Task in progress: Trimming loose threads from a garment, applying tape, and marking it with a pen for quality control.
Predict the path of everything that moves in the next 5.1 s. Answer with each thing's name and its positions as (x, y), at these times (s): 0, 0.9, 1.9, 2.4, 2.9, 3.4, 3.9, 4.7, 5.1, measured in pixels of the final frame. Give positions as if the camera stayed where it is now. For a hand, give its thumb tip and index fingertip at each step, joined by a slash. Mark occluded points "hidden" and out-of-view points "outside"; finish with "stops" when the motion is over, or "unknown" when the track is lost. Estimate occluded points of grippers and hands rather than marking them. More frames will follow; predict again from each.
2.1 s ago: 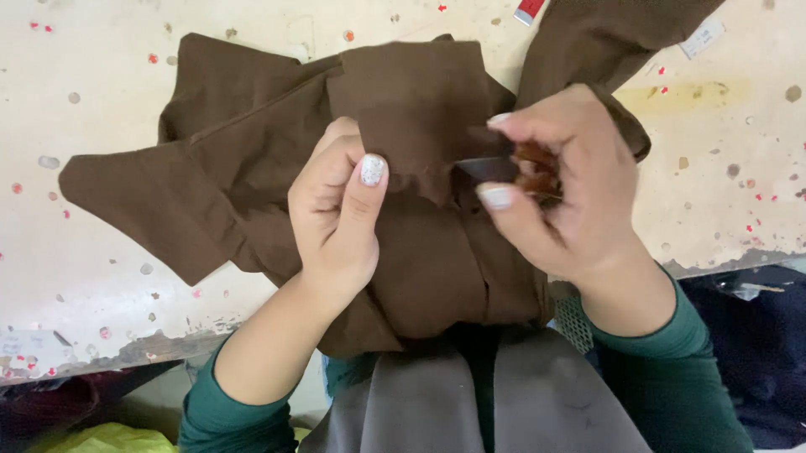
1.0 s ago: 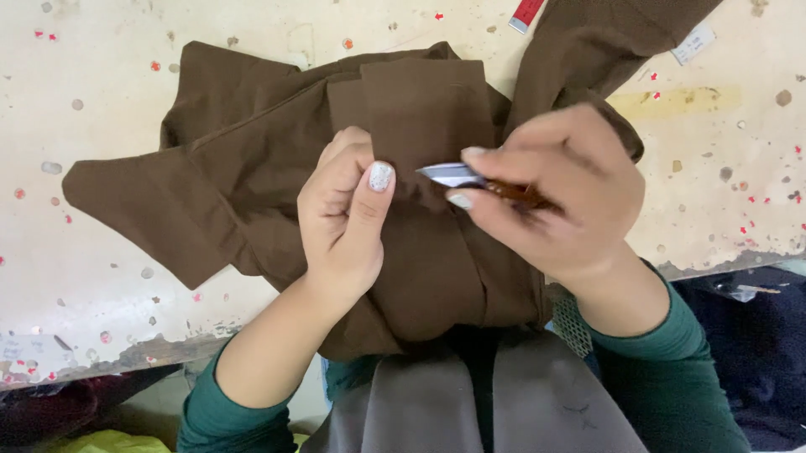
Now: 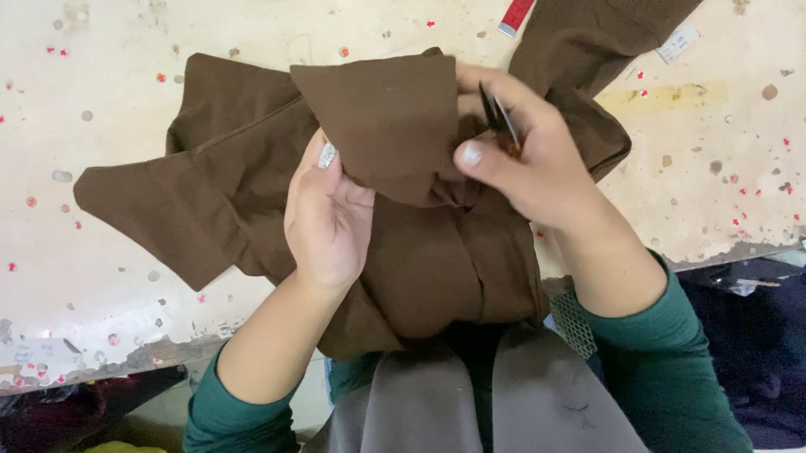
brown garment: (393, 189) (421, 180) (403, 189) (406, 190) (405, 197) (403, 196) (404, 199) (398, 199) (401, 192)
orange-handled thread snips: (504, 126) (566, 131) (480, 190) (465, 190) (467, 189) (466, 189) (472, 195) (567, 130) (562, 139)
left hand: (331, 153)/(369, 113) (407, 183)/(375, 138) (386, 174)/(360, 135) (389, 174)/(364, 121) (393, 177)/(364, 118) (394, 176)/(367, 121) (397, 179)/(375, 122) (388, 170)/(380, 153) (350, 180)/(369, 178)
right hand: (457, 149)/(443, 69) (473, 143)/(501, 118) (453, 192)/(478, 195) (440, 189)/(465, 194) (439, 189)/(460, 193) (442, 187)/(464, 195) (442, 196)/(468, 204) (534, 103)/(512, 102) (491, 137)/(497, 110)

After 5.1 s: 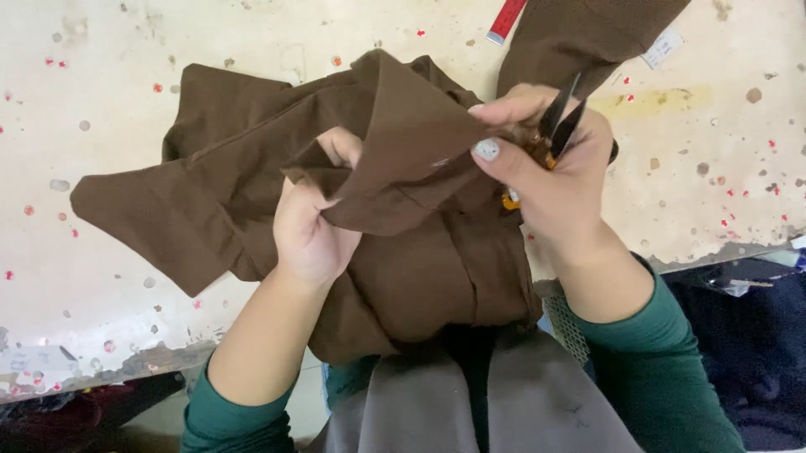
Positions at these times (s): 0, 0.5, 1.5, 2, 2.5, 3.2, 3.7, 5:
brown garment: (390, 195) (400, 192) (390, 195) (380, 200) (363, 210) (370, 206) (383, 206) (355, 175)
orange-handled thread snips: (545, 142) (571, 138) (575, 144) (556, 141) (548, 123) (531, 145) (498, 171) (449, 192)
left hand: (341, 184)/(360, 181) (358, 173)/(329, 169) (254, 191)/(227, 102) (361, 170)/(367, 179) (341, 173)/(355, 188) (296, 123)/(297, 143) (320, 163)/(332, 113) (388, 185)/(344, 204)
right hand: (477, 141)/(482, 115) (511, 121)/(524, 128) (509, 131)/(532, 127) (506, 121)/(521, 107) (505, 108)/(512, 109) (472, 130)/(495, 130) (444, 157)/(461, 162) (432, 191)/(444, 196)

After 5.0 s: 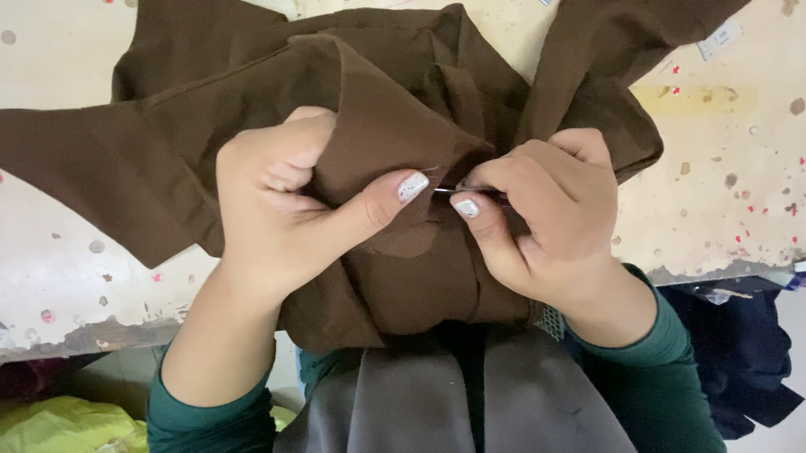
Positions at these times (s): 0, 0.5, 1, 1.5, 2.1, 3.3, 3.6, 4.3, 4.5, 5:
brown garment: (371, 157) (381, 156) (381, 157) (386, 161) (343, 155) (374, 163) (374, 163) (379, 167) (367, 164) (388, 167)
orange-handled thread snips: (485, 191) (478, 190) (474, 188) (483, 200) (492, 201) (482, 208) (479, 207) (534, 218) (566, 200) (487, 253)
left hand: (412, 175)/(353, 193) (412, 175)/(363, 195) (412, 175)/(357, 196) (423, 185)/(415, 183) (387, 158)/(401, 145) (412, 188)/(387, 166) (411, 188)/(392, 158) (412, 180)/(397, 163) (412, 166)/(408, 146) (422, 187)/(363, 202)
right hand: (467, 189)/(475, 194) (463, 184)/(478, 196) (466, 180)/(477, 194) (468, 203)/(461, 225) (470, 193)/(475, 207) (464, 193)/(476, 206) (462, 193)/(475, 206) (486, 229)/(479, 240) (528, 197)/(513, 208) (467, 186)/(455, 205)

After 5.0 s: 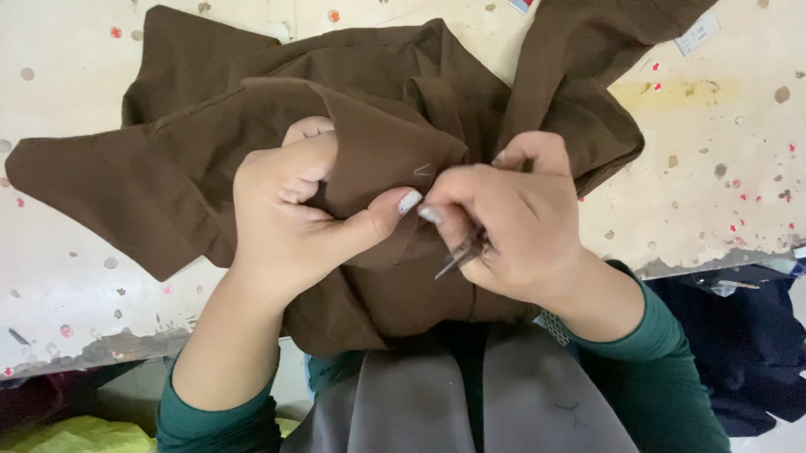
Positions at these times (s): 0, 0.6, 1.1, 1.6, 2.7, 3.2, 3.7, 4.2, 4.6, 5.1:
orange-handled thread snips: (469, 249) (501, 194) (473, 188) (468, 185) (469, 186) (470, 185) (473, 188) (475, 183) stops
left hand: (404, 190)/(349, 207) (394, 193)/(377, 188) (394, 188)/(374, 196) (395, 186)/(373, 198) (398, 185)/(376, 197) (395, 186)/(375, 195) (400, 190)/(389, 193) (397, 186)/(371, 190) (398, 188)/(365, 193) (398, 184)/(366, 199)
right hand: (446, 188)/(437, 206) (482, 191)/(478, 194) (474, 176)/(474, 187) (477, 173)/(476, 185) (478, 175)/(476, 187) (477, 170)/(480, 187) (465, 187)/(465, 199) (474, 174)/(475, 185) stops

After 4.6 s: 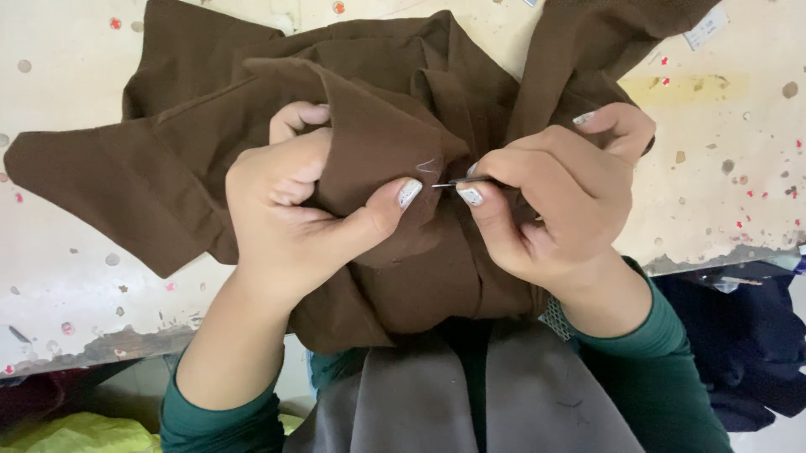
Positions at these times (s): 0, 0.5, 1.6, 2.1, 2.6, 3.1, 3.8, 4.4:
brown garment: (368, 170) (365, 171) (363, 171) (374, 170) (380, 176) (357, 176) (382, 203) (434, 203)
orange-handled thread snips: (481, 180) (482, 180) (479, 180) (538, 185) (478, 247) (628, 100) (613, 132) (636, 158)
left hand: (408, 185)/(374, 191) (407, 182)/(375, 196) (408, 183)/(354, 203) (410, 180)/(379, 194) (416, 186)/(359, 215) (399, 184)/(398, 167) (329, 210)/(311, 248) (334, 183)/(311, 217)
right hand: (488, 172)/(486, 184) (489, 168)/(486, 180) (485, 165)/(483, 181) (574, 213)/(509, 149) (467, 188)/(466, 195) (591, 56)/(553, 69) (570, 95)/(541, 61) (584, 149)/(571, 125)

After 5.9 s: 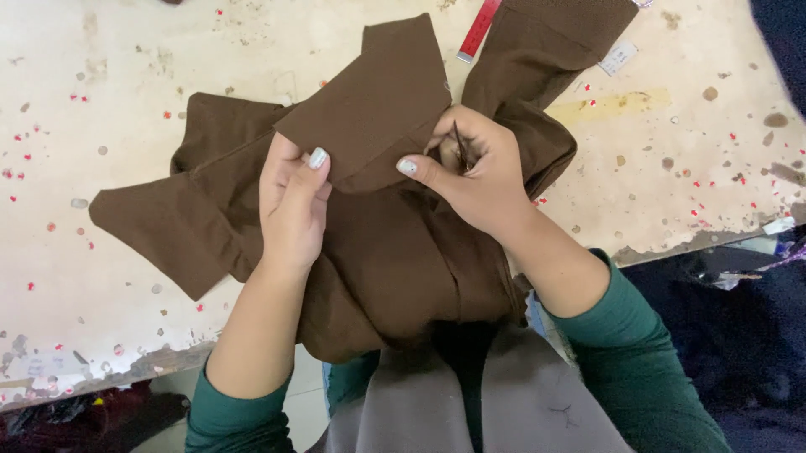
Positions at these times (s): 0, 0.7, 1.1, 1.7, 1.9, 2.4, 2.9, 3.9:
brown garment: (378, 208) (377, 223) (400, 217) (398, 214) (403, 222) (381, 221) (416, 203) (349, 212)
orange-handled thread snips: (461, 151) (496, 106) (520, 107) (527, 116) (463, 127) (633, 40) (650, 78) (650, 78)
left hand: (317, 149)/(323, 108) (317, 136)/(318, 131) (325, 146)/(323, 109) (282, 158)/(320, 116) (389, 177)/(376, 148) (349, 135)/(338, 124) (366, 137)/(336, 174) (250, 120)/(254, 102)
right hand: (404, 159)/(428, 149) (450, 107)/(444, 101) (477, 90)/(470, 90) (481, 97)/(477, 96) (427, 125)/(428, 125) (647, 63)/(672, 13) (455, 145)/(436, 104) outside

